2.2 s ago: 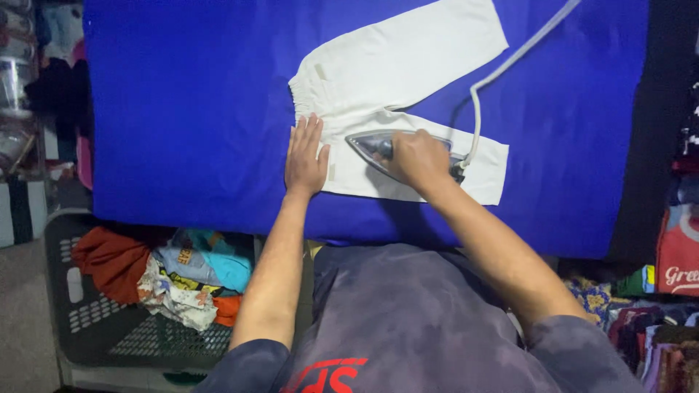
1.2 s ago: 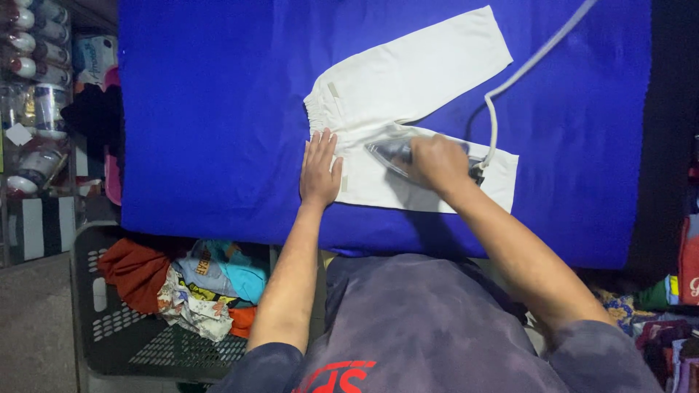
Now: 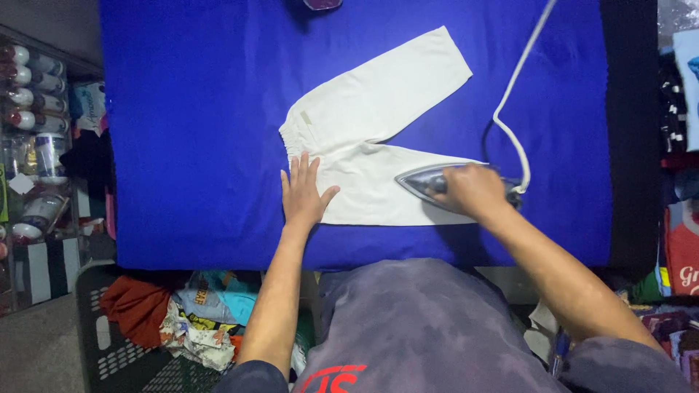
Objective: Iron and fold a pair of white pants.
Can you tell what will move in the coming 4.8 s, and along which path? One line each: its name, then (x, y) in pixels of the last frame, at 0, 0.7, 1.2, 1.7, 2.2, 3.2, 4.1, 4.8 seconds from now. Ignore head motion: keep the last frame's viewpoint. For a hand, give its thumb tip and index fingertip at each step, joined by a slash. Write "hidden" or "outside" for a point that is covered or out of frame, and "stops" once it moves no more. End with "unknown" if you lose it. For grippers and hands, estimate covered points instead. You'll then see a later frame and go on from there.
white pants: (363, 142) (363, 142) (363, 142) (363, 142) (367, 150) (389, 164) (404, 182) (397, 151)
corded clothes iron: (454, 188) (567, 70) (555, 70) (544, 66) stops
left hand: (339, 188)/(316, 157) (359, 182)/(322, 163) (357, 180)/(321, 161) (317, 163)/(301, 150) (368, 166)/(361, 154) (349, 177)/(337, 158) (354, 164)/(344, 158) (373, 166)/(354, 137)
right hand: (427, 196)/(448, 185) (567, 79)/(568, 89) (561, 90)/(580, 86) (452, 119)/(455, 120) (390, 167)/(389, 138) (458, 154)/(454, 144) (469, 152)/(478, 139) (450, 145)/(462, 119)

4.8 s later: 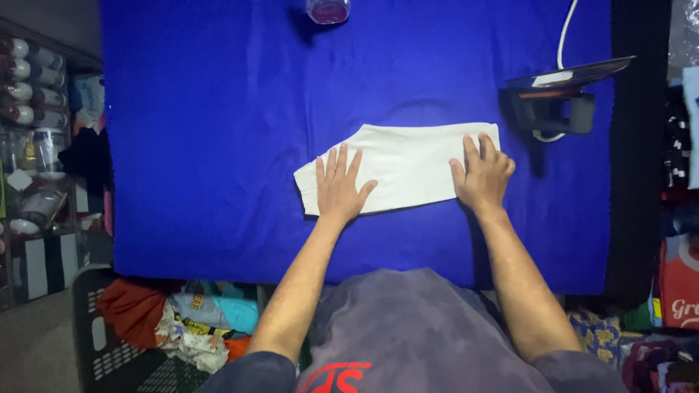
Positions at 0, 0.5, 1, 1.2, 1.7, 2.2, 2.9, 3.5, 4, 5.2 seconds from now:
white pants: (400, 168) (400, 168) (394, 161) (395, 165) (359, 170) (341, 171) (357, 175) (407, 167) stops
corded clothes iron: (557, 100) (557, 100) (557, 100) (557, 100) (557, 100) (557, 100) (557, 100) (557, 100) (557, 100) (463, 182)
left hand: (374, 182)/(357, 152) (377, 184)/(357, 150) (396, 201)/(386, 167) (399, 210)/(390, 172) (332, 165)/(345, 167) (312, 177)/(304, 172) (324, 179)/(308, 177) (383, 174)/(372, 150) (386, 196)/(378, 162) (386, 188)/(376, 159)
right hand: (452, 166)/(465, 142) (455, 164)/(469, 142) (467, 172)/(500, 161) (466, 174)/(496, 166) (332, 235)/(335, 194) (355, 208)/(354, 188) (396, 169)/(400, 162) (440, 163)/(449, 142) (469, 151)/(487, 138) (441, 170)/(468, 160)

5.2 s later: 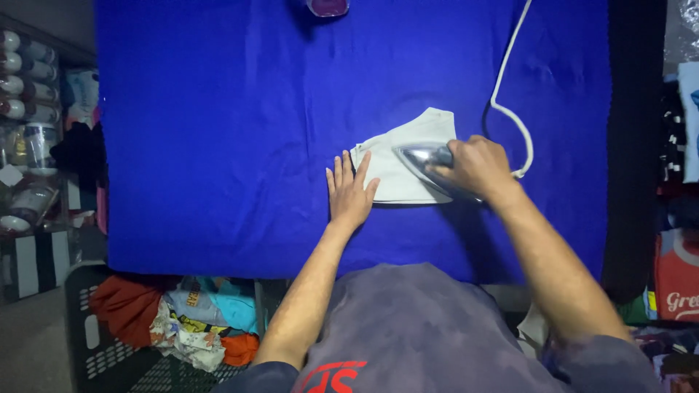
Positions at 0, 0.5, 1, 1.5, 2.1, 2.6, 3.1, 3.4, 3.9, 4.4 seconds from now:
corded clothes iron: (448, 171) (448, 151) (462, 147) (459, 144) (417, 174) (494, 148) (441, 58) (437, 62) (434, 54) (434, 54)
clear spray bottle with pink nozzle: (328, 7) (328, 7) (328, 7) (328, 7) (328, 7) (328, 7) (328, 7) (328, 7) (328, 7) outside
left hand: (377, 180)/(366, 151) (377, 181)/(363, 152) (376, 182)/(362, 153) (373, 188)/(354, 157) (362, 188)/(357, 184) (353, 182)/(342, 172) (364, 171)/(341, 166) (361, 168)/(339, 163) (362, 171)/(338, 152) (357, 171)/(333, 149)
right hand: (429, 161)/(456, 151) (436, 151)/(464, 136) (444, 142)/(471, 131) (443, 136)/(471, 131) (410, 182)/(423, 161) (477, 144)/(508, 134) (461, 69)/(476, 62) (450, 75)/(472, 70) (359, 107)/(362, 102) outside

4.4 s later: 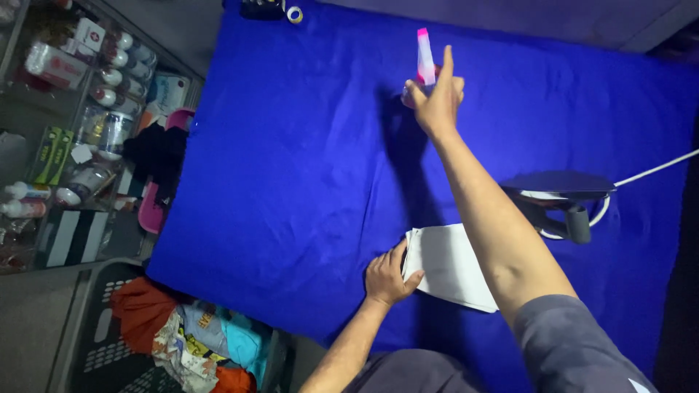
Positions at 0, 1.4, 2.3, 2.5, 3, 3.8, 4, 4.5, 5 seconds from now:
white pants: (452, 265) (452, 265) (452, 265) (452, 265) (452, 265) (462, 256) (461, 256) (526, 304) outside
clear spray bottle with pink nozzle: (422, 79) (553, 357) (480, 143) (477, 138) (470, 165) stops
left hand: (423, 268)/(404, 237) (440, 269)/(425, 239) (447, 282)/(430, 254) (444, 279)/(427, 251) (432, 263)/(419, 234) (415, 255)/(403, 238) (417, 252)/(418, 246) (487, 287)/(488, 274) (589, 390)/(613, 359)
right hand: (406, 84)/(458, 45) (509, 317)/(509, 304) (464, 128)/(483, 110) (457, 139)/(502, 106) (439, 287)/(450, 272) (435, 287)/(439, 265) (438, 289)/(445, 269) (508, 338)/(534, 326) outside

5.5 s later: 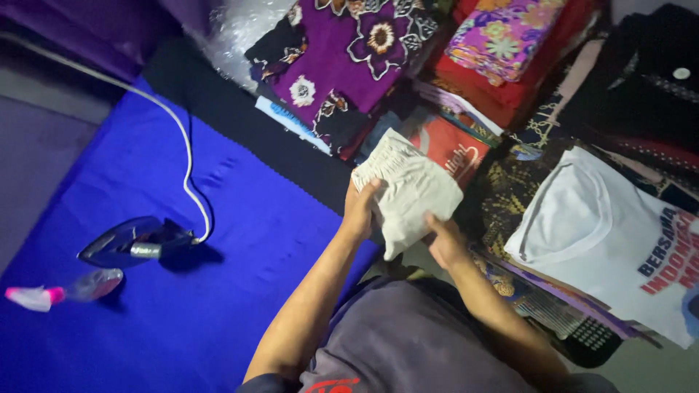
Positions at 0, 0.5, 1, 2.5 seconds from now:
white pants: (406, 191) (424, 159) (429, 150) (415, 148)
left hand: (379, 181)/(377, 165) (390, 151)/(384, 149) (399, 151)/(377, 149) (259, 312)/(238, 306)
right hand: (440, 214)/(425, 199) (447, 166)/(459, 163) (449, 166)/(474, 155) (298, 241)/(295, 223)

